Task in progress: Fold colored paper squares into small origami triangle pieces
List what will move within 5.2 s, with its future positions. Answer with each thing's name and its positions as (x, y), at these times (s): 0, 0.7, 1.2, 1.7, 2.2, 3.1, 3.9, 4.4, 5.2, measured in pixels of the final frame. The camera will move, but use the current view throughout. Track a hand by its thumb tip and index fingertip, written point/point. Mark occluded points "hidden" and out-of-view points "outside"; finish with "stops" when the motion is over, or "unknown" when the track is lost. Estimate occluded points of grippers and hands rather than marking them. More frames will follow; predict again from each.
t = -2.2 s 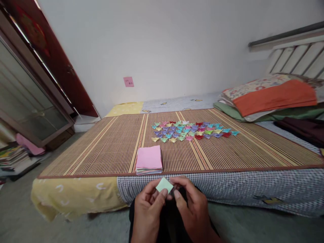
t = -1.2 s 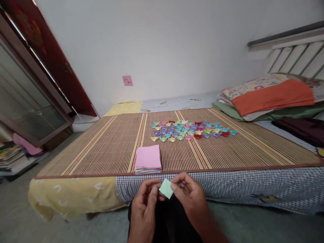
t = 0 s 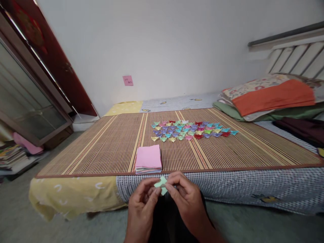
light green folded paper: (162, 185) (162, 187) (160, 184) (159, 185) (159, 183) (160, 183) (164, 183) (164, 180) (162, 178)
left hand: (161, 187)/(160, 182) (163, 184)/(160, 190) (160, 184)/(159, 187) (160, 182)/(153, 181) (159, 182)/(160, 189) (162, 184)/(158, 187) (162, 183)/(162, 184) (164, 186)/(163, 185) (161, 181)/(162, 182)
right hand: (167, 184)/(168, 190) (166, 185)/(166, 189) (163, 184)/(165, 188) (162, 183)/(165, 187) (161, 181)/(162, 186) (163, 188)/(164, 185) (167, 183)/(167, 189) (168, 184)/(165, 188) (165, 182)/(165, 185)

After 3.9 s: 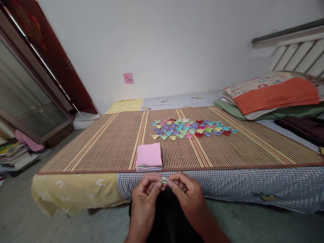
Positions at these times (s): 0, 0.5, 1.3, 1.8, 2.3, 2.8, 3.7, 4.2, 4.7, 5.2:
light green folded paper: (165, 181) (164, 178) (162, 176) (160, 176) (161, 176) (161, 180) (164, 188) (168, 190) stops
left hand: (163, 180)/(162, 181) (165, 183)/(164, 182) (162, 178)/(162, 180) (161, 178)/(160, 182) (163, 181)/(160, 180) (163, 186)/(160, 186) (166, 188)/(163, 198) (172, 192)/(170, 198) (172, 193)/(168, 204) (174, 194)/(168, 205)
right hand: (168, 181)/(167, 187) (169, 181)/(166, 185) (166, 180)/(165, 182) (163, 177)/(166, 180) (164, 176)/(166, 179) (164, 184)/(166, 185) (167, 187)/(167, 192) (170, 185)/(173, 196) (169, 191)/(175, 206) (171, 190)/(176, 204)

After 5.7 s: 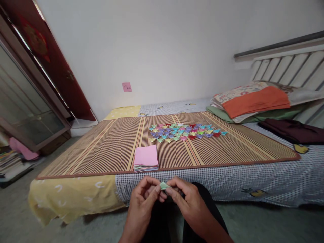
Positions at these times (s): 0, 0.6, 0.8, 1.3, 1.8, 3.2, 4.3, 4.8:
light green folded paper: (164, 186) (167, 196) (168, 198) (169, 194) (167, 191) (167, 191) (169, 192) (170, 188)
left hand: (163, 185)/(161, 187) (172, 192)/(167, 199) (173, 193)/(168, 202) (171, 189)/(168, 195) (171, 189)/(168, 193) (167, 183)/(165, 185) (167, 189)/(170, 196) (165, 189)/(171, 191)
right hand: (166, 187)/(165, 196) (170, 192)/(168, 194) (171, 192)/(170, 199) (177, 185)/(177, 192) (174, 187)/(174, 191) (174, 192)/(177, 200) (178, 186)/(178, 195) (176, 186)/(175, 189)

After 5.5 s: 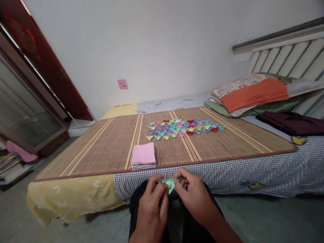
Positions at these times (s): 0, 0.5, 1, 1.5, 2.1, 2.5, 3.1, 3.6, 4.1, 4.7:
light green folded paper: (169, 186) (166, 187) (167, 189) (167, 191) (168, 194) (168, 191) (168, 192) (169, 197) (169, 194) (171, 193)
left hand: (163, 190)/(170, 189) (163, 187)/(168, 187) (167, 186)/(168, 187) (167, 184)/(170, 187) (169, 185)/(171, 188) (163, 181)/(166, 180) (167, 186)/(169, 185) (167, 187)/(166, 193) (168, 194)/(171, 192) (168, 193)/(171, 197)
right hand: (174, 181)/(175, 186) (173, 181)/(174, 188) (173, 183)/(170, 187) (171, 186)/(171, 191) (170, 192)/(168, 198) (172, 187)/(173, 194) (171, 188)/(172, 195) (170, 193)/(170, 199) (172, 189)/(172, 196) (176, 188)/(174, 192)

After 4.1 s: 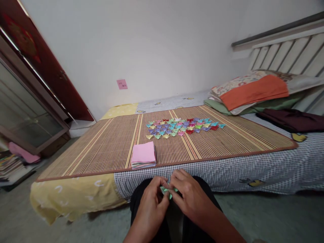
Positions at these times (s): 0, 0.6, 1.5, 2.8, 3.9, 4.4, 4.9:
light green folded paper: (169, 192) (170, 191) (169, 187) (171, 184) (157, 192) (157, 193) (155, 195)
left hand: (168, 192)/(170, 190) (167, 191)/(170, 195) (169, 190)/(168, 180) (168, 184)/(172, 187) (154, 189)/(156, 193) (153, 190)/(157, 193) (153, 192)/(156, 194)
right hand: (171, 187)/(171, 194) (175, 186)/(173, 190) (179, 182)/(180, 187) (177, 180)/(179, 185) (159, 188)/(158, 191) (161, 190)/(158, 192) (159, 191)/(157, 193)

